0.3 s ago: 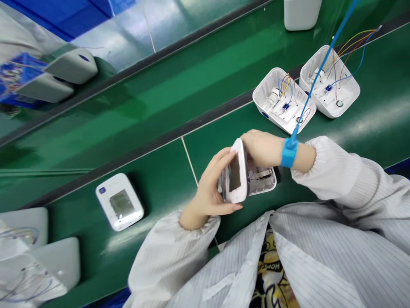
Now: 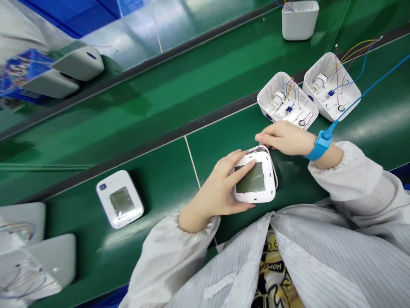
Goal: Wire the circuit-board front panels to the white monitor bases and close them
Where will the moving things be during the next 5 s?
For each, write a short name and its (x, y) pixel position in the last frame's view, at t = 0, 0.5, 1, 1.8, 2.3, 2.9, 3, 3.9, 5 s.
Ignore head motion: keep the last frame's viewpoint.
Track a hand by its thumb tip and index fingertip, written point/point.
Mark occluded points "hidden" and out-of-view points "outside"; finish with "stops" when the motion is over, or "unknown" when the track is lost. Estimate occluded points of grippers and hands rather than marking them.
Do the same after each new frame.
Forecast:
white front panel with screen: (254, 177) (253, 173) (245, 168) (246, 172) (248, 170) (229, 177) (226, 180) (207, 210) (70, 45)
white monitor base: (274, 175) (255, 179) (246, 176) (242, 182) (248, 181) hidden hidden (188, 193) (84, 71)
white monitor base: (287, 104) (287, 104) (287, 104) (287, 104) (287, 104) (287, 104) (287, 104) (287, 104) (281, 117)
left hand: (254, 204)/(257, 161) (256, 209)/(250, 154) (266, 184)/(225, 156) (227, 150)/(222, 137) (272, 184)/(239, 140) (272, 199)/(257, 158) (269, 194)/(256, 158) (252, 193)/(236, 180) (210, 171)/(205, 159)
right hand: (256, 136)/(271, 148) (256, 142)/(269, 158) (261, 177)/(258, 147) (254, 137)/(258, 138) (260, 147)/(280, 151) (244, 197)/(222, 174) (238, 198)/(219, 172) (225, 180)/(217, 153) (254, 104)/(252, 94)

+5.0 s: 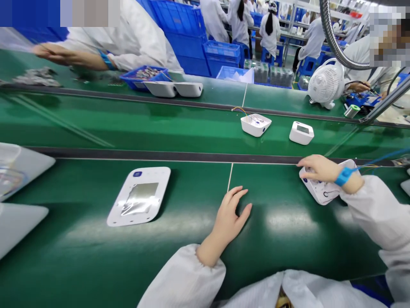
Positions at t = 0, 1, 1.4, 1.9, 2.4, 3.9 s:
white front panel with screen: (140, 196) (125, 187) (207, 201) (252, 201) (258, 206) (259, 208)
white monitor base: (256, 125) (233, 137) (290, 214) (295, 214) stops
white monitor base: (318, 185) (335, 177) stops
left hand: (248, 204)/(248, 192) (155, 196)/(116, 182) (212, 221)/(221, 187) (260, 214)/(267, 189) (263, 228)/(270, 196) (271, 242)/(280, 198)
right hand: (300, 168)/(298, 160) (253, 133)/(256, 144) (311, 203)/(311, 204) (297, 277)/(272, 267) (287, 226)/(274, 225) (266, 222)/(267, 229)

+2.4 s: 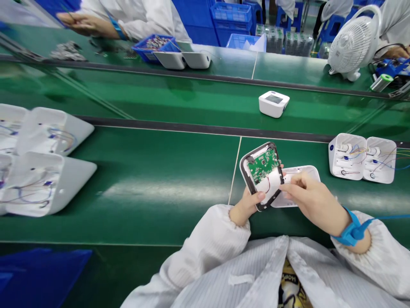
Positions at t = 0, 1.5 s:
left hand: (265, 192)/(275, 167) (271, 204)/(284, 169)
right hand: (288, 193)/(276, 192) (268, 189)/(268, 194)

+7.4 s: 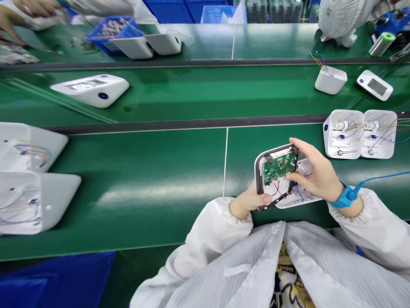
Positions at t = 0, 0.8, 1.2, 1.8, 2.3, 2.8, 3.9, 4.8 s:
white front panel with screen: (277, 174) (274, 165) (277, 160) (276, 162) (283, 160) (287, 163) (299, 175) (297, 170)
white monitor base: (301, 188) (301, 188) (301, 188) (301, 188) (301, 188) (301, 188) (308, 194) (300, 178)
right hand: (284, 176)/(288, 143) (290, 163)/(291, 161) (287, 162)/(288, 167) (288, 161)/(289, 169) (289, 179)/(294, 173) (291, 183)/(288, 179) (294, 166)/(291, 161) (304, 182)/(308, 163)

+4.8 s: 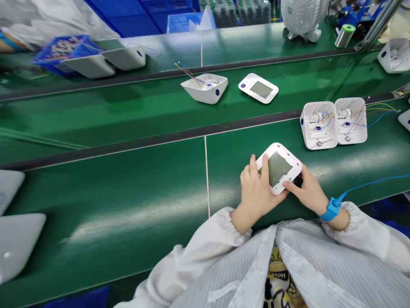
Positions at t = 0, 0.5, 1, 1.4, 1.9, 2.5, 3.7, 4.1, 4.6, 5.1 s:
white front panel with screen: (279, 168) (267, 177) (275, 169) (276, 172) (274, 174) (269, 184) (262, 197) (272, 190) (270, 189) (269, 193)
white monitor base: (282, 175) (268, 182) (277, 175) (276, 177) (274, 179) (269, 188) (264, 203) hidden hidden hidden
white monitor base: (206, 88) (206, 88) (206, 88) (206, 88) (244, 108) (282, 126) stops
left hand: (288, 194)/(265, 158) (265, 143)/(258, 126) (263, 145)/(256, 134) (242, 128)/(239, 116) unknown
right hand: (285, 178)/(289, 158) (278, 178)/(275, 157) (282, 144)/(284, 151) (286, 150)/(283, 148) (284, 154)/(281, 148) (277, 164)/(272, 155) (265, 210)/(262, 184) (266, 222)/(244, 195) (265, 217)/(244, 194) (260, 216)/(240, 187)

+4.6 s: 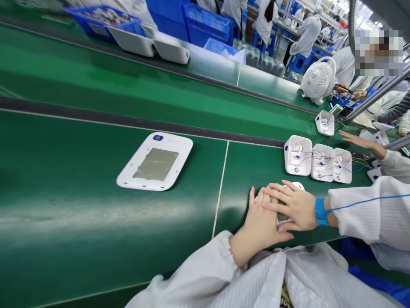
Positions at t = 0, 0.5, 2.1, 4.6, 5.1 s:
white front panel with screen: (284, 205) (287, 208) (287, 241) (184, 94) (184, 94)
white monitor base: hidden hidden (301, 221) (198, 104) (198, 104)
white monitor base: (322, 163) (322, 163) (322, 163) (322, 163) (312, 163)
white monitor base: (298, 155) (298, 155) (298, 155) (301, 164) (278, 151)
left hand: (293, 238)/(286, 193) (289, 229)/(284, 193) (323, 249)/(309, 209) (308, 189)/(300, 183) (295, 159)/(292, 162)
right hand: (277, 233)/(261, 205) (278, 228)/(262, 197) (351, 250)/(338, 205) (342, 165)/(344, 173) unknown

